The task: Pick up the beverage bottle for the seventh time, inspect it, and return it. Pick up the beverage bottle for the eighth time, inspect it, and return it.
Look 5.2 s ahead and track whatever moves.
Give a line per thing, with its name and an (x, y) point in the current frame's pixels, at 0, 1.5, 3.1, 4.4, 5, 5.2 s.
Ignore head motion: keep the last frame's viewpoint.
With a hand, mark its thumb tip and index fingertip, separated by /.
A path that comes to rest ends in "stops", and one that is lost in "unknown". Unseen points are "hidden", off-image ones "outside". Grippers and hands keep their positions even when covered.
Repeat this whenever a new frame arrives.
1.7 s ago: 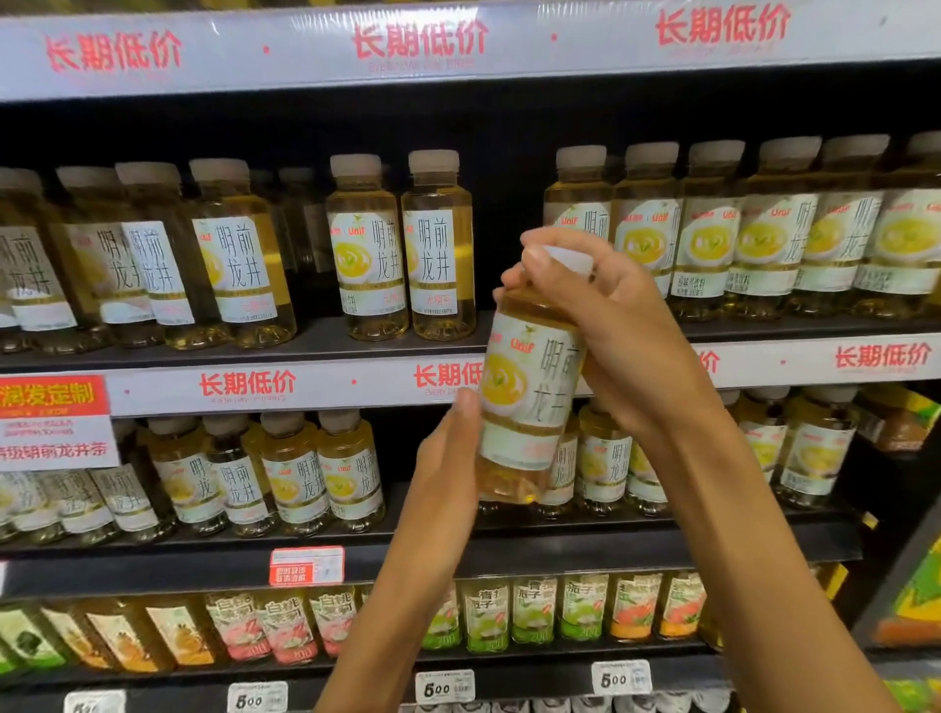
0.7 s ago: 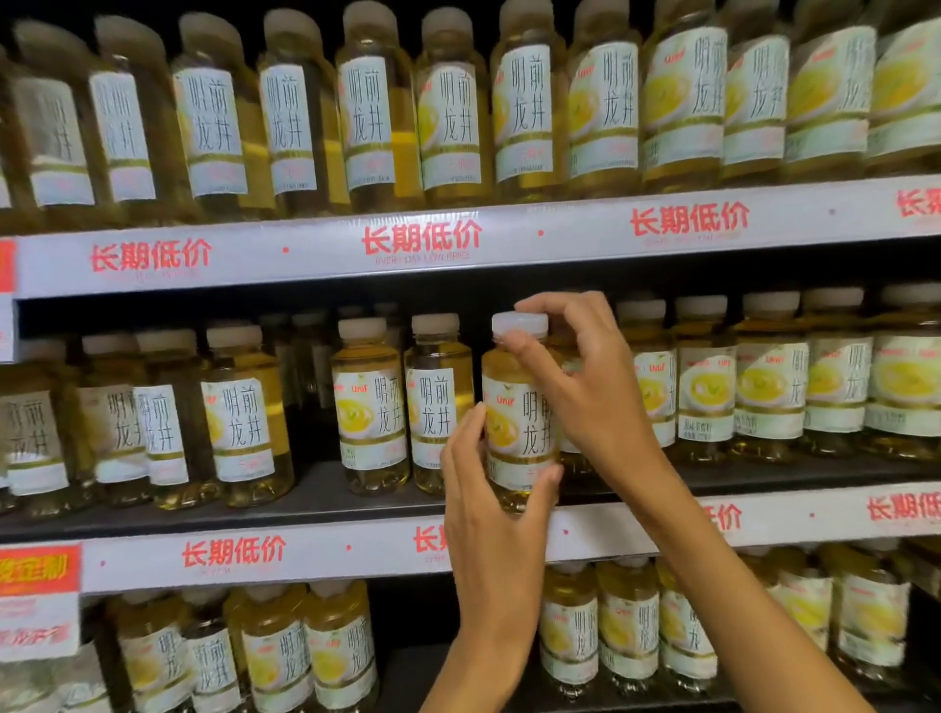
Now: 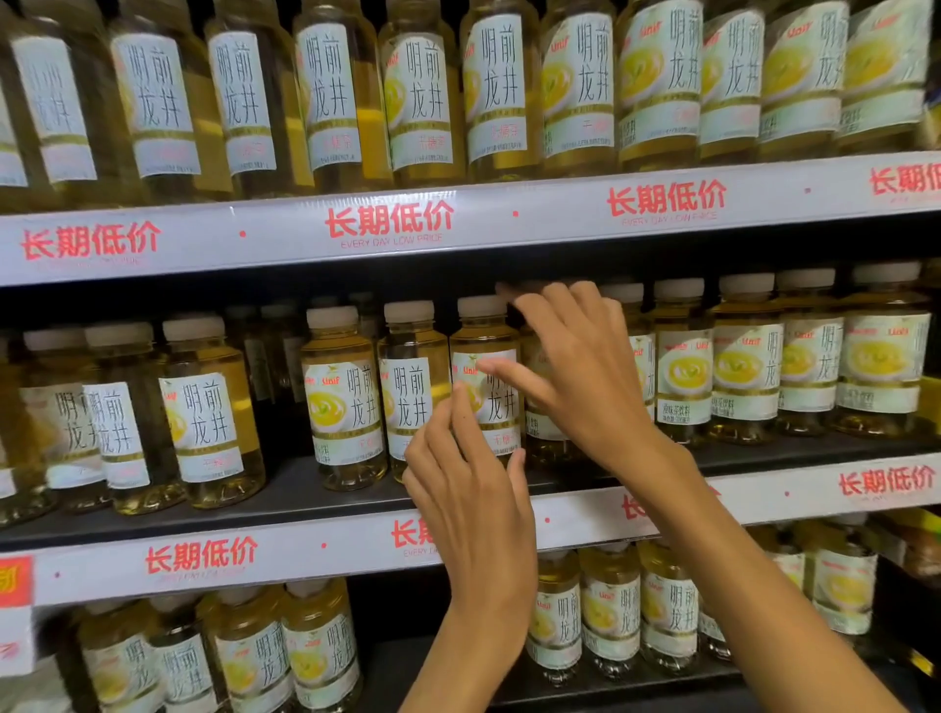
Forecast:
yellow tea bottle with white cap: (544, 397) (607, 564) (561, 555) (564, 583) (557, 534) (561, 545)
left hand: (518, 465)/(459, 398) (675, 676)/(623, 553) (507, 516)/(616, 546) (582, 598)/(621, 528) (613, 635)/(598, 541) (618, 649)/(577, 542)
right hand: (479, 348)/(517, 305) (607, 355)/(541, 371) (567, 362)/(514, 388) (559, 418)/(497, 441) (568, 436)/(531, 357) (566, 508)/(529, 377)

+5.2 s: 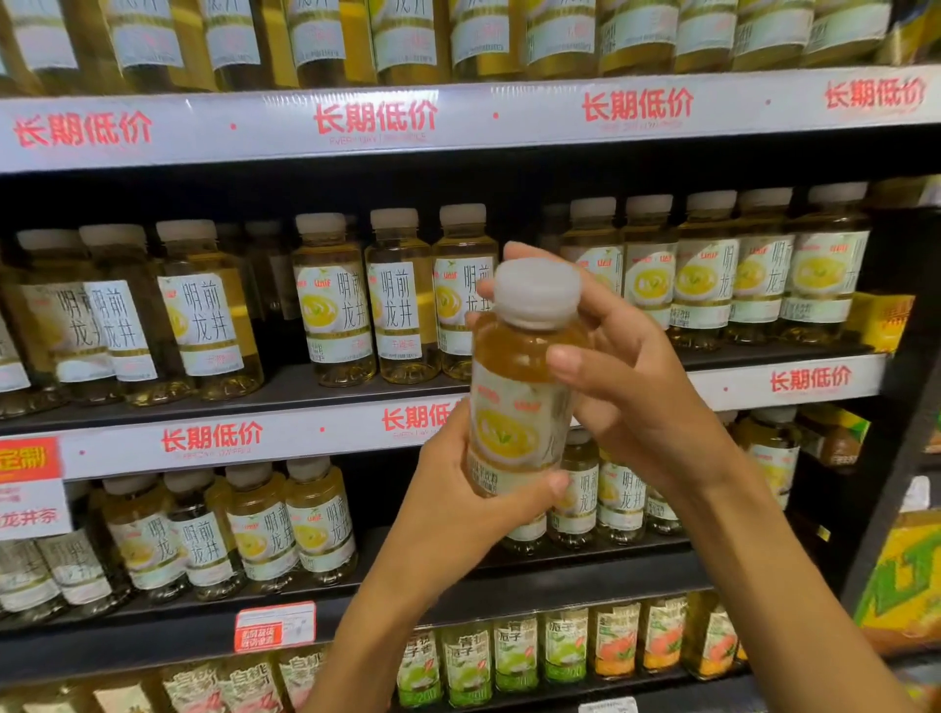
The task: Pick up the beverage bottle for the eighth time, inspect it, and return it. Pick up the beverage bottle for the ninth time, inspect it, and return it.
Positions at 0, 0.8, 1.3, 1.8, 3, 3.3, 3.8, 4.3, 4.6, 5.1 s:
yellow tea bottle with white cap: (522, 385) (549, 400) (546, 403) (532, 411) (564, 294) (550, 289) (538, 284) stops
yellow tea bottle with white cap: (593, 257) (593, 257) (593, 257) (593, 257) (593, 257) (593, 257) (593, 257) (698, 260) (824, 254) (885, 280)
left hand: (567, 481)/(539, 404) (554, 460)/(532, 389) (488, 412)/(551, 397) (485, 403)/(578, 417) (575, 350)/(527, 293) (573, 340)/(516, 293) (555, 357)/(516, 294) (579, 342)/(551, 291) (627, 350)/(574, 297) (696, 393)/(656, 330)
right hand: (527, 358)/(502, 258) (548, 291)/(523, 276) (573, 243)/(522, 254) (534, 260)/(490, 259) (558, 227)/(568, 191) (545, 224)/(566, 192) (541, 240)/(557, 210) (603, 215)/(611, 224) (622, 234)/(649, 191) (703, 219)/(689, 188)

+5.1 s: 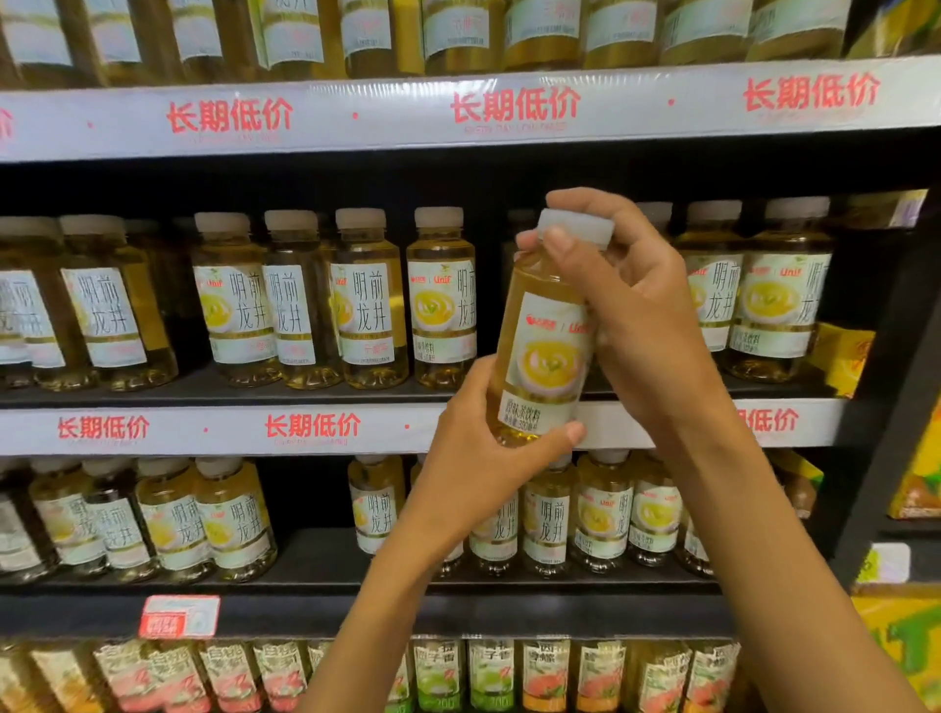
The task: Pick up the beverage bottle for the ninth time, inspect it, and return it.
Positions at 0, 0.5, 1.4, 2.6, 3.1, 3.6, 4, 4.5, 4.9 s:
yellow tea bottle with white cap: (548, 332) (474, 453) (448, 524) (492, 540) (491, 534) (490, 527) (471, 510) (503, 543) (510, 543)
left hand: (576, 429)/(543, 354) (521, 473)/(527, 412) (451, 447)/(566, 488) (494, 473)/(571, 482) unknown
right hand: (553, 235)/(551, 198) (527, 286)/(504, 274) (531, 305)/(462, 321) (531, 331)/(495, 343) unknown

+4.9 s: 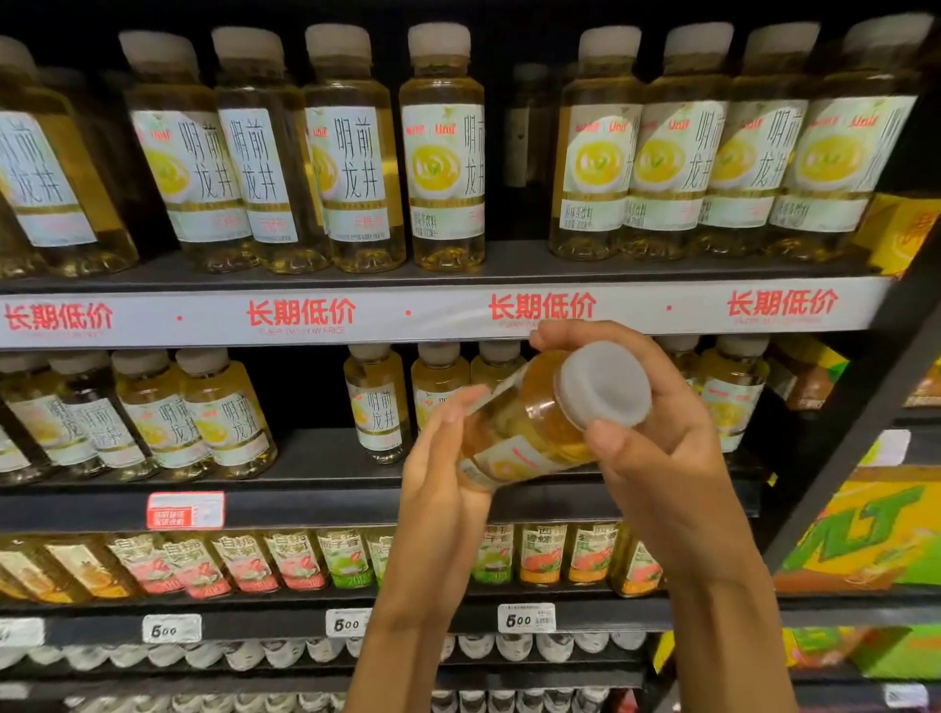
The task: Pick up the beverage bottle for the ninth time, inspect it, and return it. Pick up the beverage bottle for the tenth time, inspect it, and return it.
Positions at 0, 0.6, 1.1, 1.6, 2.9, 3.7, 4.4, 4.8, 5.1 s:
yellow tea bottle with white cap: (544, 416) (580, 436) (579, 460) (583, 435) (543, 461) (540, 449) (543, 428) (524, 420) (533, 441)
left hand: (462, 401)/(493, 380) (453, 408)/(502, 397) (541, 468)/(574, 459) (600, 531)/(575, 436) (497, 460)/(553, 446) (533, 475)/(551, 446) (555, 525)/(543, 437) (534, 503)/(498, 401) (542, 521)/(539, 443)
right hand: (567, 407)/(548, 323) (640, 437)/(652, 369) (629, 339)/(614, 310) (638, 323)/(607, 286) (584, 346)/(548, 305) (584, 329)/(537, 305) (604, 338)/(549, 289) (590, 370)/(529, 315) (591, 330)/(538, 297)

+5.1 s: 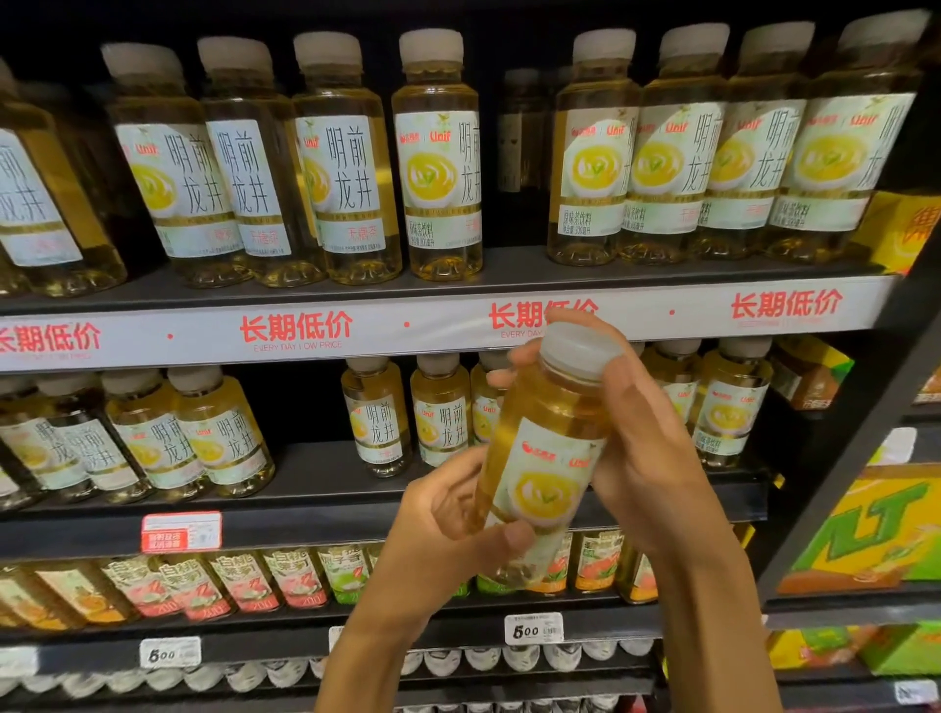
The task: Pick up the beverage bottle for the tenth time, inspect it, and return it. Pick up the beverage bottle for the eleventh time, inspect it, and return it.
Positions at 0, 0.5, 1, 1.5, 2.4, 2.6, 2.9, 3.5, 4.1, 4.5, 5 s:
yellow tea bottle with white cap: (541, 456) (513, 435) (516, 401) (525, 408) (535, 423) (536, 425) (556, 402) (548, 423) (548, 387) (548, 363) (553, 192)
left hand: (553, 539)/(545, 455) (456, 448)/(525, 444) (489, 430)/(513, 417) (469, 431)/(504, 390) (488, 435)/(563, 436) (485, 426)/(592, 454) (527, 457)/(569, 440) (559, 439)/(654, 450) (560, 484)/(564, 406) (594, 458)/(550, 338) (577, 281)/(496, 189)
right hand: (600, 341)/(541, 306) (556, 311)/(512, 294) (528, 298)/(506, 274) (526, 273)/(493, 265) (559, 260)/(512, 255) (569, 277)/(510, 259) (576, 250)/(529, 254) (537, 285)/(457, 346) (553, 273)/(512, 206) (539, 369)/(516, 222) (557, 123)/(593, 43)

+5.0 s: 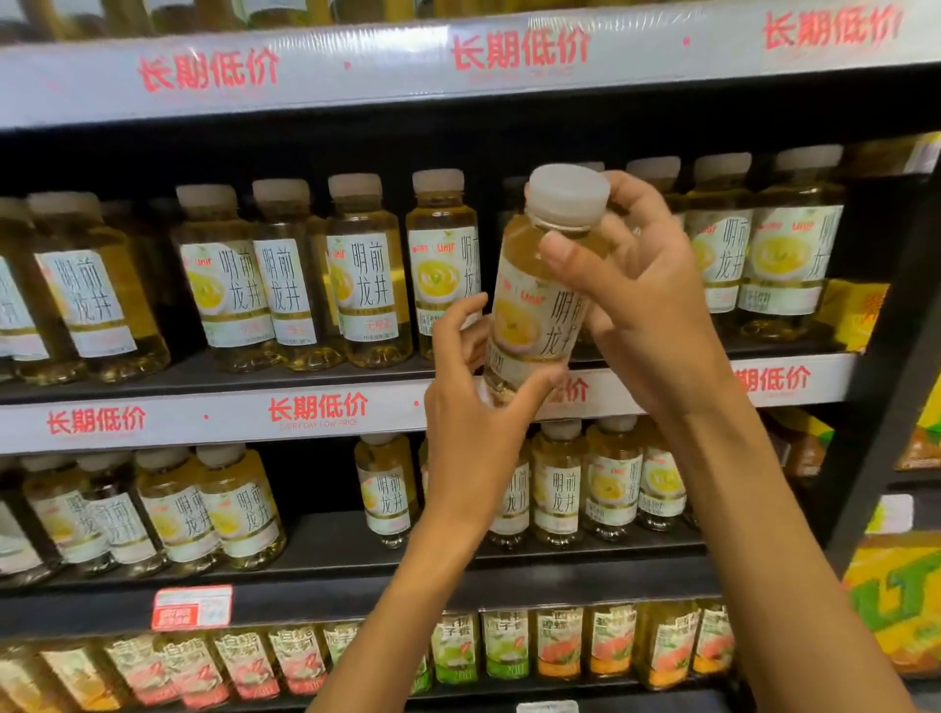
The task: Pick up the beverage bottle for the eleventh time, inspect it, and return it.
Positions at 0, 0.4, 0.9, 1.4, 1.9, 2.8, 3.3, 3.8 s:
yellow tea bottle with white cap: (541, 290) (522, 274) (511, 265) (510, 257) stops
yellow tea bottle with white cap: (577, 252) (577, 252) (577, 252) (577, 262) (599, 254) (612, 426) (546, 542) (556, 580)
left hand: (564, 368)/(492, 293) (550, 327)/(489, 274) (541, 314)/(471, 251) (550, 315)/(500, 248) (577, 328)/(528, 252) (606, 438)/(642, 425) (509, 506)/(600, 543) (538, 549)/(587, 559)
right hand: (537, 252)/(564, 188) (511, 216)/(542, 170) (527, 246)/(540, 195) (578, 176)/(590, 197) (574, 224)/(614, 156) (642, 262)/(567, 280) (585, 409)/(521, 414) (565, 460)/(532, 453)

